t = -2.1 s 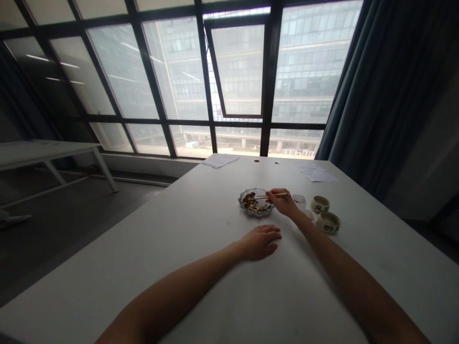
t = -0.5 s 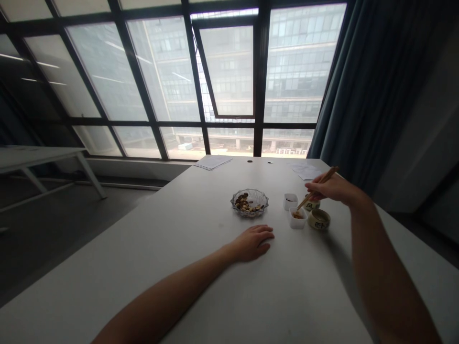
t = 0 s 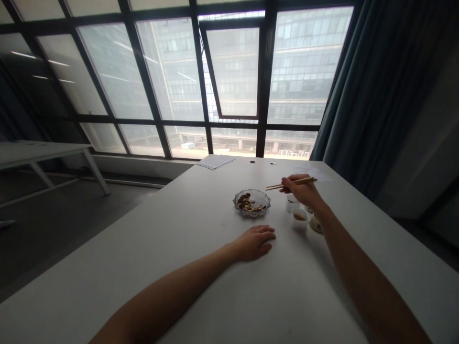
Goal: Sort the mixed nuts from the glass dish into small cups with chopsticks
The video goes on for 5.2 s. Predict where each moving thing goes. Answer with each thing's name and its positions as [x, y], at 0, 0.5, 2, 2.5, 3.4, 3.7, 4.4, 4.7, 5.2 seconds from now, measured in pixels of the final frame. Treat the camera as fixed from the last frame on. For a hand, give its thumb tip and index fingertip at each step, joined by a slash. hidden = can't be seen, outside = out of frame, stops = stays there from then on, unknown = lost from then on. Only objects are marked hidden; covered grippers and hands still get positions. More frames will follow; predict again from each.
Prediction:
pair of wooden chopsticks: [290, 183] [270, 197] [314, 178] [305, 179] [268, 199] [268, 199] [276, 192] [270, 197] [269, 199]
right hand: [280, 179]/[282, 185] [264, 193]/[266, 200] [306, 171]/[308, 177] [294, 172]/[296, 178] [262, 192]/[263, 200] [262, 192]/[263, 199] [271, 183]/[271, 191] [263, 190]/[265, 197] [262, 193]/[265, 200]

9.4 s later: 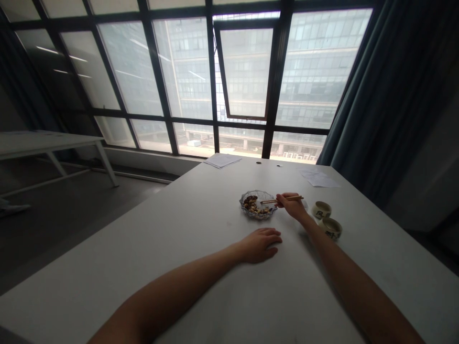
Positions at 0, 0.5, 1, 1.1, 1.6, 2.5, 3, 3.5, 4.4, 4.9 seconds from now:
pair of wooden chopsticks: [282, 200] [281, 200] [281, 200] [281, 200] [284, 196] [376, 180] [369, 188] [351, 197] [297, 188] [276, 197]
right hand: [276, 194]/[276, 200] [275, 194]/[278, 201] [276, 193]/[277, 201] [277, 193]/[277, 202] [282, 186]/[280, 197] [366, 168]/[364, 177] [359, 177]/[358, 186] [336, 191]/[346, 192] [291, 180]/[291, 185] [272, 193]/[271, 200]

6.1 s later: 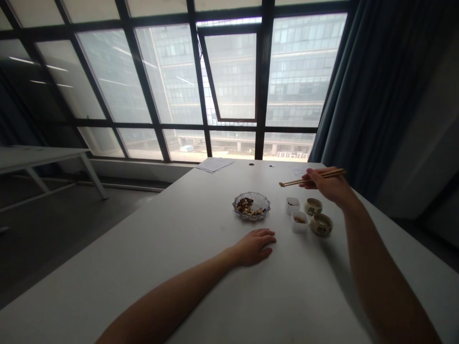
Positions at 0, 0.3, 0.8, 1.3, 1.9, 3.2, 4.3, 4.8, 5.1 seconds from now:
pair of wooden chopsticks: [312, 178] [325, 190] [314, 196] [285, 185] [265, 201] [310, 188] [288, 185] [263, 201] [265, 198]
small pale nut: [281, 184] [299, 207] [295, 218] hidden hidden hidden hidden hidden hidden
right hand: [303, 170]/[303, 177] [313, 183]/[316, 189] [302, 189]/[308, 193] [279, 179]/[277, 185] [261, 196]/[260, 203] [303, 180]/[305, 185] [281, 178]/[281, 185] [258, 195]/[258, 203] [261, 191]/[261, 199]

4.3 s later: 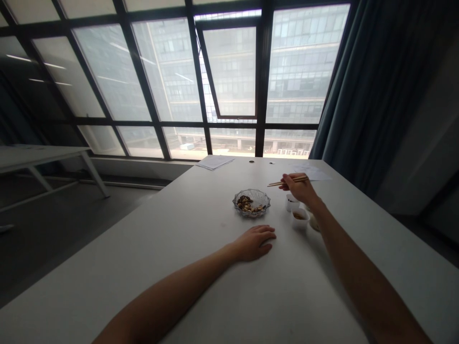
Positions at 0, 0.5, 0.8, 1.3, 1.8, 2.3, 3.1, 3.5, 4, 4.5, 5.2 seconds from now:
pair of wooden chopsticks: [288, 182] [263, 198] [264, 195] [278, 194] [290, 182] [319, 179] [278, 190] [276, 196] [275, 197] [280, 191] [309, 181]
small dark red nut: hidden hidden hidden hidden [268, 191] [296, 192] hidden hidden hidden hidden hidden
right hand: [281, 175]/[281, 182] [258, 192]/[258, 200] [261, 188]/[261, 196] [271, 185]/[273, 193] [286, 174]/[285, 182] [313, 171]/[313, 179] [272, 182]/[273, 189] [272, 187]/[272, 195] [268, 189]/[270, 196] [275, 181]/[275, 190] [303, 172]/[304, 179]

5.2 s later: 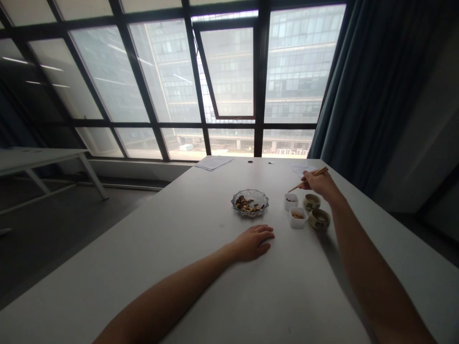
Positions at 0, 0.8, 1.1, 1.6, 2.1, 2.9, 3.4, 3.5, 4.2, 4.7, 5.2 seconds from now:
pair of wooden chopsticks: [308, 181] [272, 194] [270, 196] [271, 196] [272, 196] [274, 193] [274, 195] [273, 195] [274, 194] [274, 196] [282, 187]
right hand: [301, 171]/[302, 178] [263, 190]/[267, 196] [262, 192]/[266, 198] [264, 188]/[268, 195] [264, 189]/[268, 195] [267, 187]/[271, 193] [265, 189]/[271, 196] [265, 190]/[271, 197] [266, 189]/[270, 196] [267, 189]/[270, 196] [273, 180]/[276, 187]

